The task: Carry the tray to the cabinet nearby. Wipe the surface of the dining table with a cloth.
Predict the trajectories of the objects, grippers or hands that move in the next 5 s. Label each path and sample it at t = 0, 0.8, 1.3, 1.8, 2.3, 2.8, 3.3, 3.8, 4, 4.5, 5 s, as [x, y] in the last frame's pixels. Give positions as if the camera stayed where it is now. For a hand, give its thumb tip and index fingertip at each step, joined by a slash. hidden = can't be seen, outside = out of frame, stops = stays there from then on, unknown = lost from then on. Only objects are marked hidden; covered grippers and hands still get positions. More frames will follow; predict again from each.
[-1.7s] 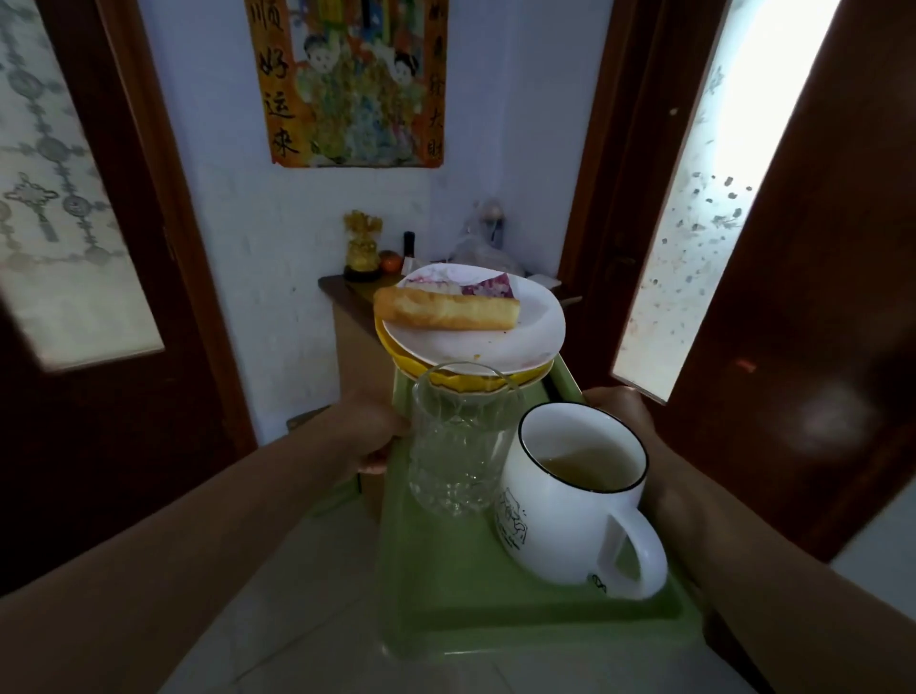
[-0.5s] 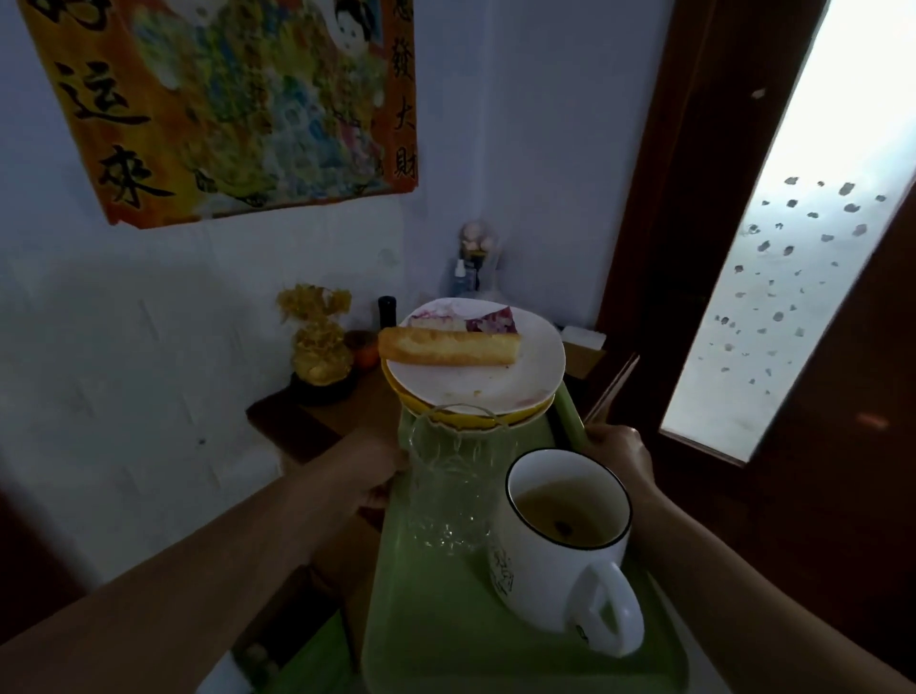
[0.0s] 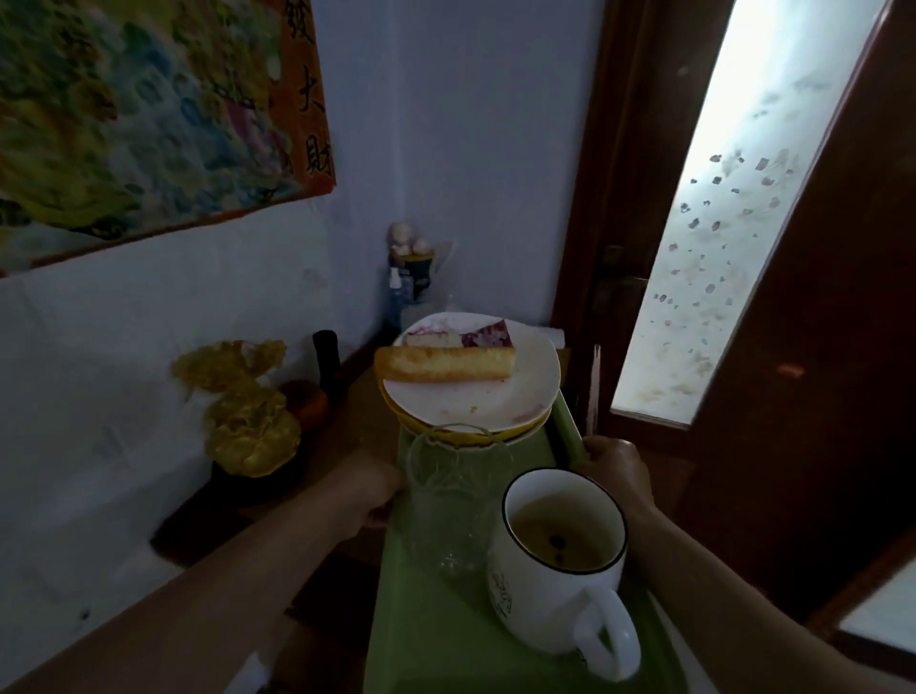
green tray with dishes: [490, 522] [441, 527] [426, 527] [419, 527] [418, 518] [425, 497] [425, 497] [425, 497] [425, 497] hidden hidden
left hand: [422, 473]/[428, 469] [403, 471]/[405, 465] [388, 478]/[390, 466] [382, 479]/[385, 465] [380, 475]/[381, 473] [371, 452]/[367, 447] [433, 418]/[425, 385] [690, 521]/[669, 458] outside unknown
right hand: [576, 467]/[563, 453] [532, 511]/[532, 502] [513, 506]/[519, 488] [505, 503]/[511, 492] [502, 506]/[513, 508] [498, 490]/[529, 475] [491, 474]/[542, 449] [737, 598]/[840, 555] outside unknown

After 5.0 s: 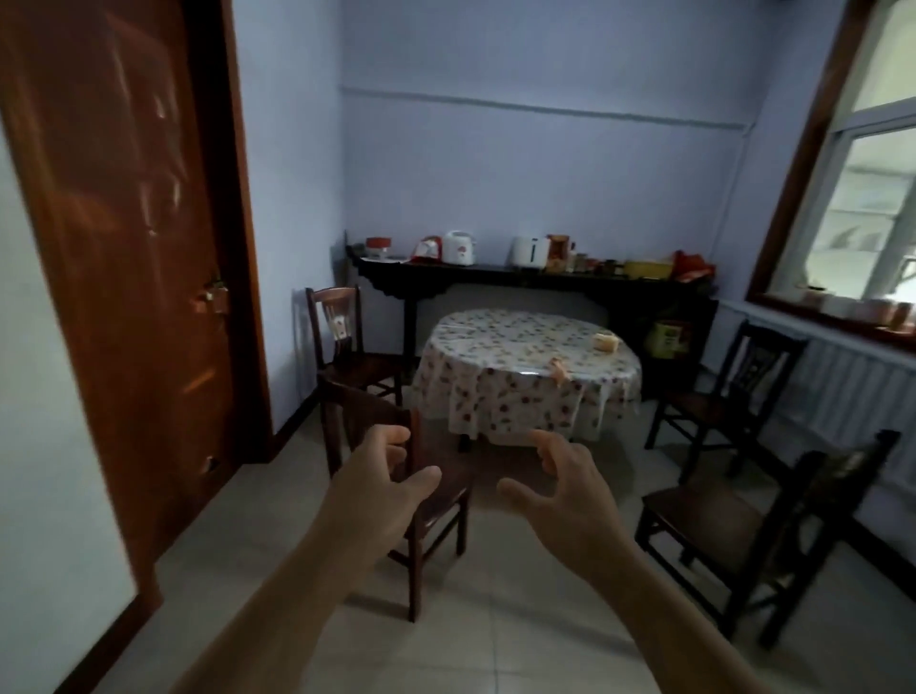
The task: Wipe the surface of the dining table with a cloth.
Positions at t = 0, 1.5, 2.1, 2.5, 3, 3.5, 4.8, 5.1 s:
orange striped cloth: [558, 372] [558, 372] [558, 372] [558, 372] [558, 372] [554, 367] [492, 308] [477, 303]
left hand: [433, 458]/[407, 421] [564, 305]/[554, 297] [556, 297]/[546, 292] [549, 312]/[542, 306] [548, 339]/[544, 333] [544, 344]/[544, 337] [475, 298]/[481, 296] [460, 298]/[461, 297]
right hand: [494, 476]/[522, 425] [575, 307]/[589, 294] [571, 300]/[580, 291] [557, 319]/[563, 310] [552, 349]/[551, 343] [550, 353]/[550, 354] [503, 312]/[504, 311] [492, 303]/[490, 306]

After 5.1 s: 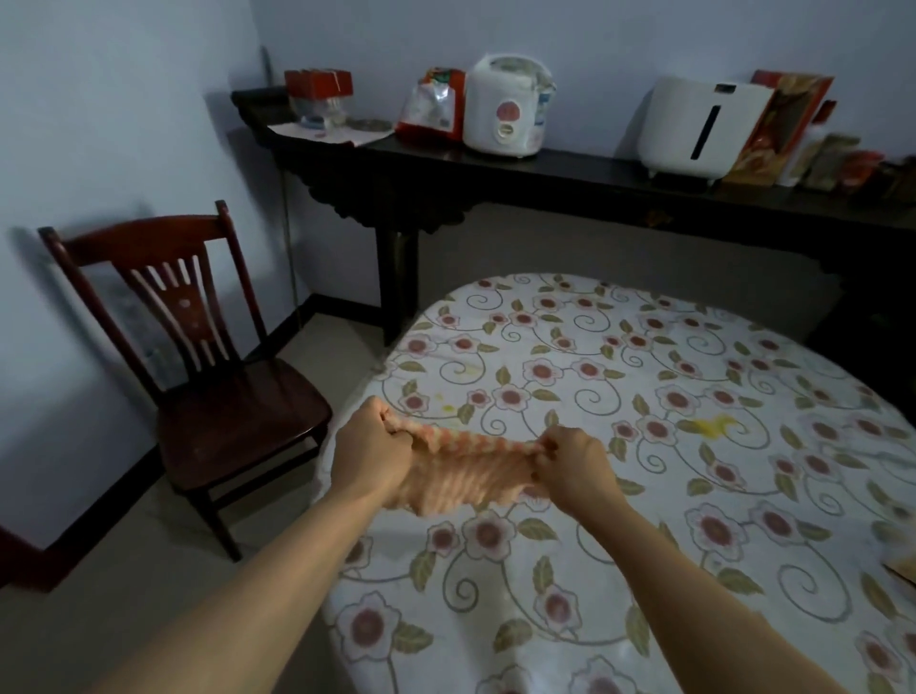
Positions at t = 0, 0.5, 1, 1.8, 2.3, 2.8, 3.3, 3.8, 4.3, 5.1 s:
orange striped cloth: [465, 469] [462, 381] [418, 350] [432, 348] [449, 358] [566, 394] [466, 338] [559, 377] [557, 396] [553, 414]
left hand: [390, 427]/[392, 426] [401, 346]/[396, 343] [384, 322]/[382, 319] [397, 344]/[400, 333] [406, 358]/[409, 347] [418, 361]/[417, 341] [424, 372]/[433, 361] [426, 375]/[428, 364] [412, 388]/[422, 371] [398, 412]/[409, 398]
right hand: [545, 451]/[535, 455] [532, 353]/[527, 353] [483, 341]/[481, 352] [449, 352]/[463, 334] [409, 345]/[419, 334] [543, 371]/[579, 374] [429, 327]/[430, 316] [535, 365]/[558, 357] [542, 384]/[564, 373] [529, 405]/[557, 394]

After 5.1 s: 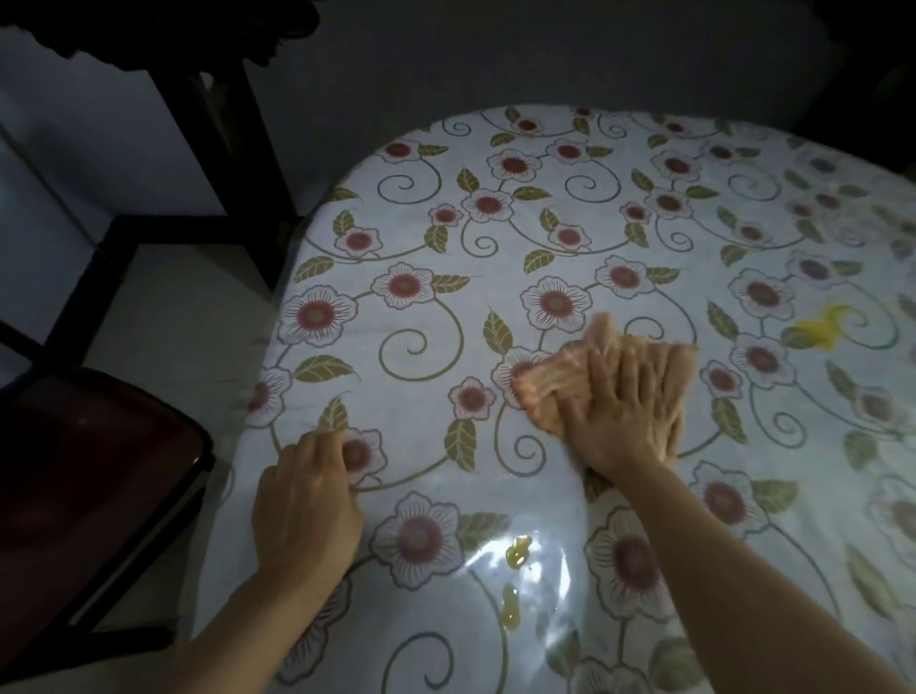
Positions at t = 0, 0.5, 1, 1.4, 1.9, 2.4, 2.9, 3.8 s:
orange striped cloth: [613, 389] [391, 480] [427, 392] [263, 479] [282, 446] [319, 533] [630, 534] outside
left hand: [330, 493]/[340, 448] [259, 554]/[269, 515] [234, 603]/[241, 576] [234, 580]/[239, 580] [219, 599]/[220, 608] [207, 660]/[231, 624] [302, 684]/[262, 591] outside
right hand: [566, 384]/[604, 345] [306, 520]/[291, 473] [358, 394]/[354, 342] [211, 525]/[157, 511] [226, 483]/[198, 470] [293, 576]/[275, 506] [603, 563]/[611, 494] outside

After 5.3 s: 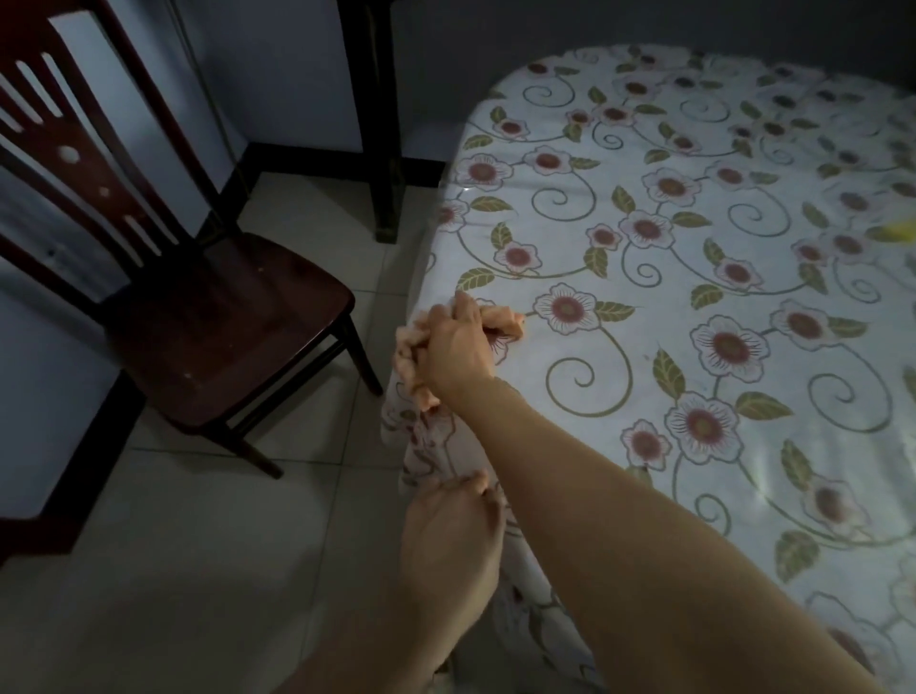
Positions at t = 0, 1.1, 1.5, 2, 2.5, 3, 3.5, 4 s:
orange striped cloth: [447, 346] [646, 517] [837, 585] [696, 658] outside outside outside outside
left hand: [482, 523]/[499, 531] [544, 544]/[530, 488] [601, 597]/[593, 539] [623, 636]/[629, 571] [812, 682]/[825, 634] [893, 663]/[880, 629] [902, 619]/[886, 555] [866, 507]/[862, 459]
right hand: [417, 341]/[433, 311] [633, 553]/[617, 519] [834, 624]/[806, 570] outside/[650, 641] outside/[859, 656] outside outside outside/[912, 496]

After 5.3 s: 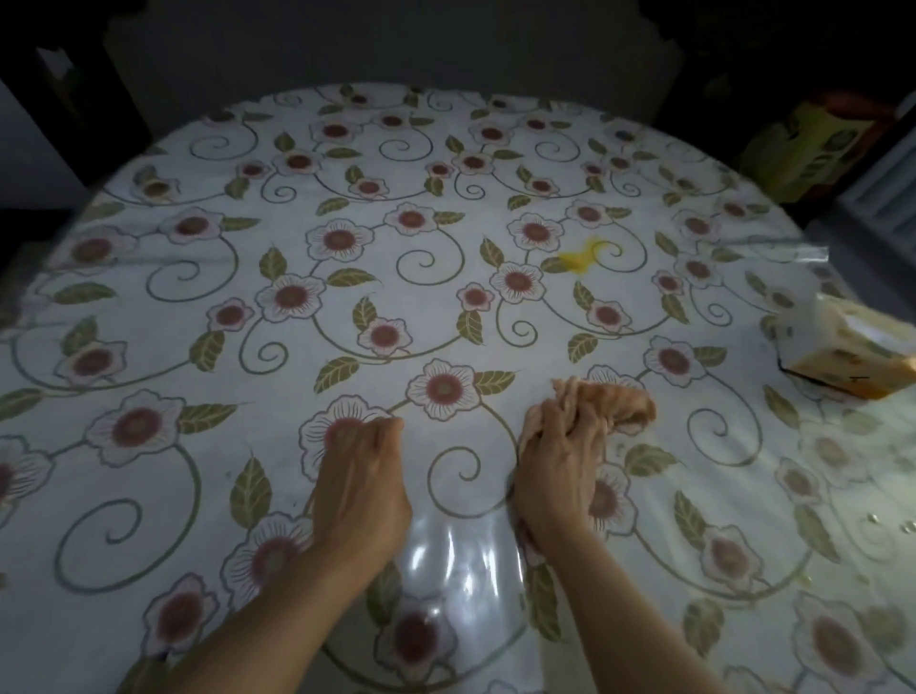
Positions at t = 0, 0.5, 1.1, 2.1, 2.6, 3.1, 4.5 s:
orange striped cloth: [584, 422] [389, 332] [396, 267] [477, 208] [652, 256] [545, 274] [696, 242]
left hand: [385, 475]/[396, 421] [364, 388]/[360, 352] [384, 311]/[362, 273] [414, 274]/[421, 247] [495, 292]/[499, 262] [503, 298]/[506, 269] [590, 269]/[583, 236]
right hand: [543, 429]/[559, 392] [389, 361]/[385, 322] [370, 305]/[357, 262] [469, 219]/[467, 186] [633, 265]/[650, 240] [540, 288]/[543, 256] [676, 255]/[681, 220]

